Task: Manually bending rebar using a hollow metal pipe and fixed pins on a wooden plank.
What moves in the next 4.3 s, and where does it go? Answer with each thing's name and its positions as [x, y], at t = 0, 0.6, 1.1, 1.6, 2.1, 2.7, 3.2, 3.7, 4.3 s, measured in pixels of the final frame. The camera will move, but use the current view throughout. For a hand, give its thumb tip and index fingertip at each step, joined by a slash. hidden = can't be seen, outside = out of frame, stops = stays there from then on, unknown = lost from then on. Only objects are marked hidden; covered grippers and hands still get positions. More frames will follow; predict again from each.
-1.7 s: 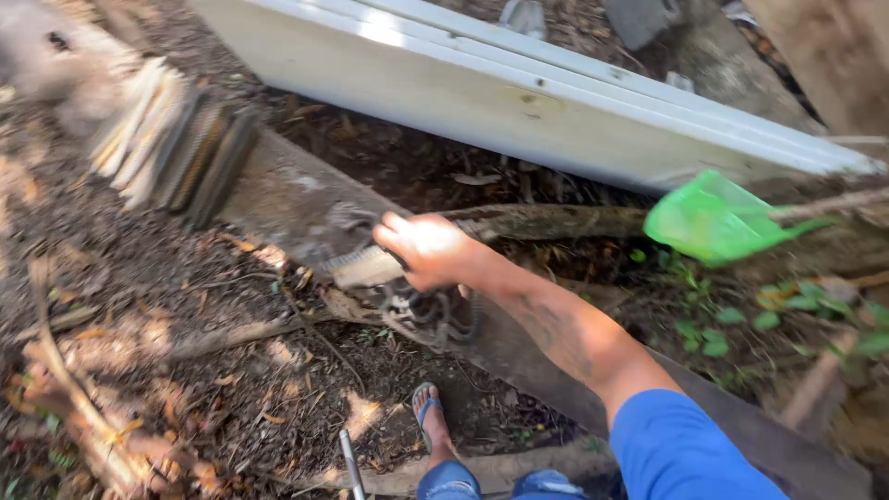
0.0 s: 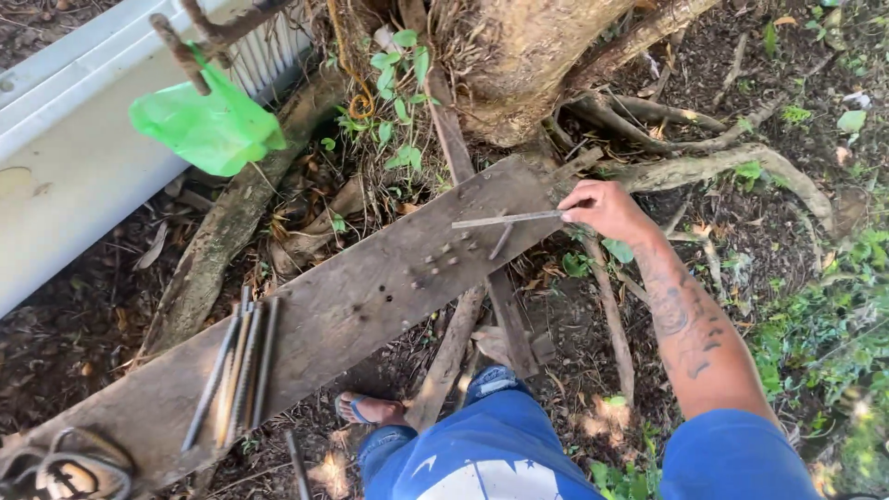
shiny hollow metal pipe: hidden hidden [362, 459] [596, 198] [599, 195] [568, 203] [566, 210] [567, 228] [574, 316]
short rebar piece: [507, 218] [475, 239] [473, 256] [467, 253] [454, 258] [440, 267] [445, 262] [453, 262] [446, 257]
right hand: [561, 219]/[556, 212] [499, 223]/[493, 217] [542, 365]/[517, 340] [611, 220]/[608, 215] [602, 209]/[597, 188] [575, 218]/[567, 199] [592, 215]/[591, 206] [654, 234]/[657, 235] [636, 383]/[652, 388]

